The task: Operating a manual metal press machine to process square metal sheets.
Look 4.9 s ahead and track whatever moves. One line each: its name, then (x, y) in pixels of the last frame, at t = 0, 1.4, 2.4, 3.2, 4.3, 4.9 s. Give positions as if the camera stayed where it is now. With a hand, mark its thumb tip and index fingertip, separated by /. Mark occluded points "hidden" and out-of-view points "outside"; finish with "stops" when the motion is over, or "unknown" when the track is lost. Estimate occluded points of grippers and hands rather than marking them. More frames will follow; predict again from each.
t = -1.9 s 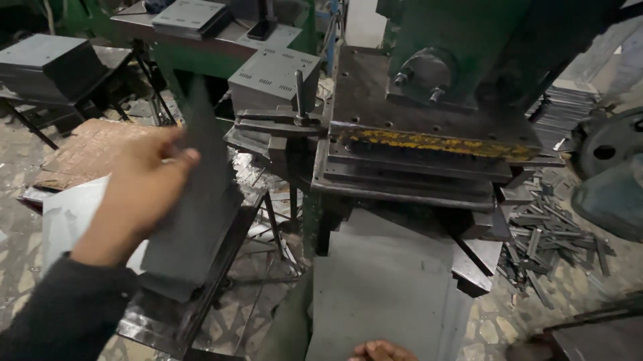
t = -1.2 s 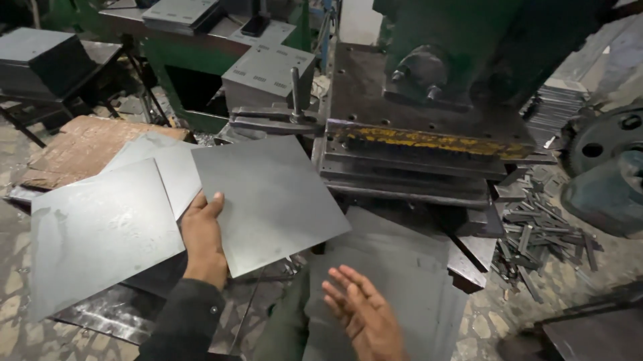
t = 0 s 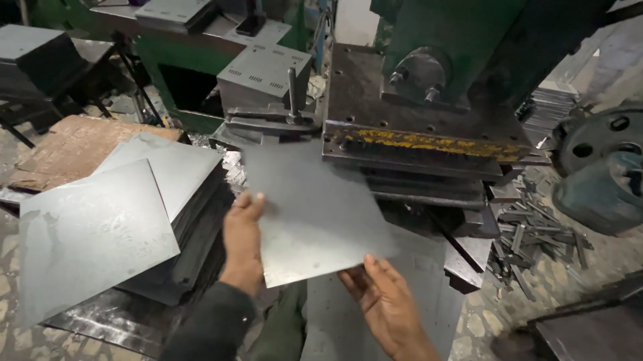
square metal sheet: (313, 213) (357, 174) (374, 183) (371, 180) (371, 182) (387, 185)
left hand: (260, 199)/(258, 189) (308, 188)/(308, 191) (324, 194)/(322, 195) (321, 185)/(321, 187) (321, 186)/(320, 187) (340, 188)/(337, 189)
right hand: (371, 258)/(355, 261) (385, 193)/(386, 194) (401, 201)/(403, 204) (397, 197)/(399, 199) (401, 196)/(401, 197) (417, 199)/(419, 200)

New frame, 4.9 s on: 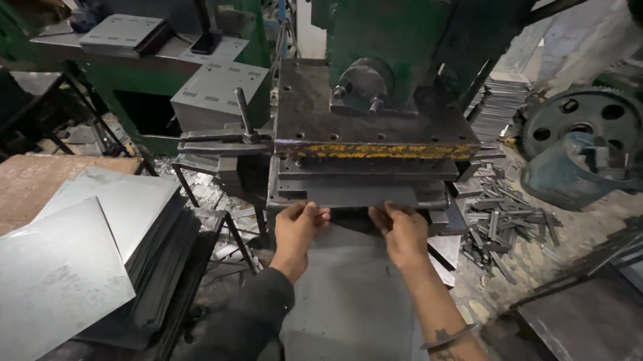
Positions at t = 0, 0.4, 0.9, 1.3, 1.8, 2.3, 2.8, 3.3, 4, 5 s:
square metal sheet: (360, 193) (364, 193) (366, 197) (367, 192) (359, 307) (370, 320) (371, 321) (375, 324) (388, 306) (363, 317)
stack of punched metal sheets: (350, 296) (350, 296) (350, 296) (350, 296) (350, 296) (374, 300) (374, 301) (376, 300) (391, 288) (365, 292)
left hand: (309, 201)/(309, 202) (313, 202)/(316, 206) (316, 204)/(325, 216) (273, 239)/(291, 246) (274, 275)/(288, 275) (334, 277)/(322, 279) (320, 257)/(326, 259) (330, 254)/(324, 256) (352, 264)/(343, 275) (304, 263)/(310, 268)
right hand: (388, 204)/(391, 204) (391, 203)/(394, 205) (393, 202)/(395, 203) (374, 199)/(368, 201) (417, 350)/(413, 349) (427, 344)/(430, 335) (453, 314)/(436, 318) (444, 331)/(443, 312) (434, 318)/(457, 341) (412, 317)/(411, 320)

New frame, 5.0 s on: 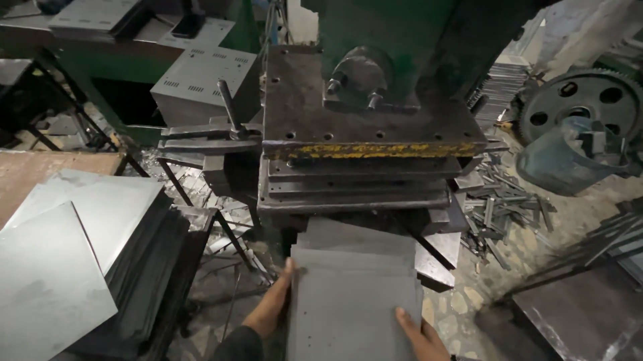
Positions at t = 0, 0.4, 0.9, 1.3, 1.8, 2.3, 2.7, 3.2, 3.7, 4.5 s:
square metal sheet: (354, 316) (354, 314) (357, 318) (361, 325) (358, 334) (357, 337) (355, 330) (358, 327) (355, 323) (338, 324)
stack of punched metal sheets: (354, 298) (353, 299) (358, 305) (362, 309) (360, 314) (359, 318) (356, 313) (360, 308) (356, 306) (345, 305)
left hand: (291, 265)/(299, 268) (290, 240)/(298, 238) (286, 233)/(306, 232) (312, 227)/(328, 232) (303, 281)/(310, 276) (298, 272)/(301, 265) (302, 226)/(322, 232) (304, 236)/(307, 235) (325, 253)/(324, 254) (319, 259)/(310, 255)
right hand: (403, 314)/(402, 316) (423, 306)/(411, 304) (435, 280)/(410, 281) (447, 288)/(398, 290) (435, 352)/(409, 343) (435, 338)/(420, 339) (431, 263)/(388, 267) (442, 270)/(394, 284) (416, 271)/(403, 281) (298, 223)/(318, 224)

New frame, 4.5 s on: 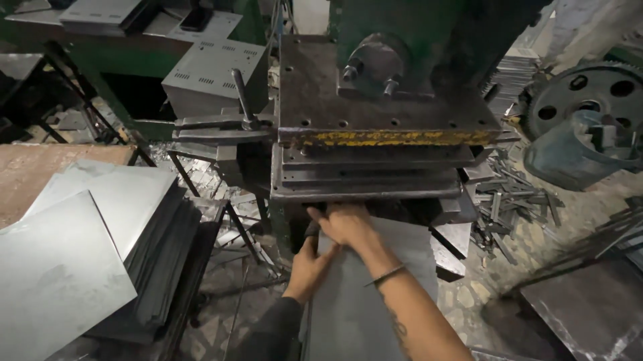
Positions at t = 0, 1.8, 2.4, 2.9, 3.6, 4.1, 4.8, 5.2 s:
square metal sheet: (357, 311) (369, 335) (369, 335) (369, 335) (369, 335) (369, 335) (369, 335) hidden
square metal sheet: (52, 273) (81, 247) (351, 201) (356, 179) (369, 184) (371, 184) (376, 191) (360, 299)
square metal sheet: (125, 198) (125, 198) (125, 198) (125, 198) (125, 198) (125, 198) (125, 198) (74, 228)
stack of punched metal sheets: (364, 293) (368, 316) stops
left hand: (334, 249)/(324, 244) (42, 325)/(45, 306) (299, 216)/(305, 214) (311, 186)/(300, 193) (326, 194)/(333, 197) (327, 193)/(337, 201) (228, 190)/(223, 198) (137, 258)/(103, 237)
right hand: (313, 213)/(332, 215) (338, 304)/(325, 297) (373, 233)/(367, 234) (368, 188)/(371, 191) (382, 189)/(386, 195) (385, 188)/(388, 196) (388, 205)/(386, 209) unknown

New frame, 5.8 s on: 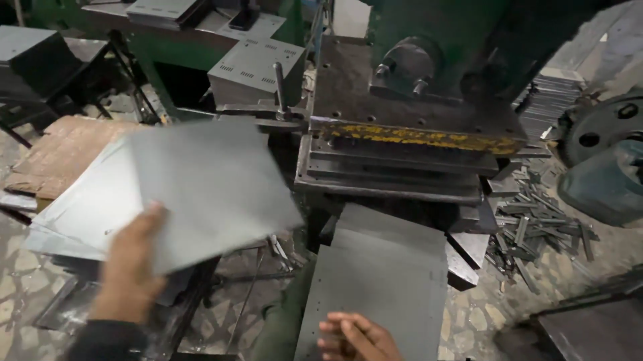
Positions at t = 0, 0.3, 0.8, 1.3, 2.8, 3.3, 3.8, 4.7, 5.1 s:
square metal sheet: (211, 189) (352, 220) (382, 183) (385, 180) (394, 208) (367, 302) stops
square metal sheet: (92, 201) (92, 201) (92, 201) (92, 201) (92, 201) (114, 195) (163, 165) (365, 186) (376, 178)
left hand: (150, 202)/(162, 206) (297, 217)/(302, 215) (331, 197)/(331, 196) (329, 188)/(338, 190) (255, 176)/(257, 169) (169, 215)/(158, 193) (88, 173)/(99, 189) (324, 191)/(313, 195) (325, 185)/(326, 188)
right hand: (349, 323)/(331, 318) (367, 283)/(357, 282) (391, 191)/(389, 196) (389, 185)/(390, 192) (413, 241)/(404, 243) unknown

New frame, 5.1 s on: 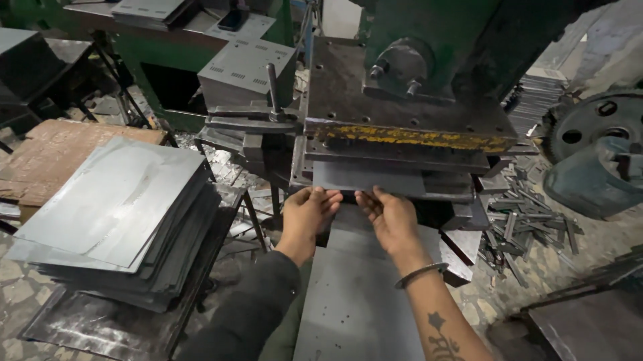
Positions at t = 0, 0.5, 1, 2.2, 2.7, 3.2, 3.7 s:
square metal sheet: (369, 178) (382, 181) (383, 180) (362, 306) stops
square metal sheet: (113, 201) (113, 201) (113, 201) (200, 202) (364, 199) (360, 175) (373, 182)
left hand: (316, 186)/(318, 190) (327, 193)/(334, 196) (161, 166)/(146, 158) (114, 299)/(118, 238) (305, 198)/(315, 197) (316, 175)/(304, 181) (325, 189)/(328, 191)
right hand: (376, 188)/(376, 191) (391, 188)/(392, 194) (392, 191)/(391, 193) (378, 342)/(364, 351) (379, 232)/(368, 236) (374, 182)/(373, 188) (386, 185)/(385, 192)

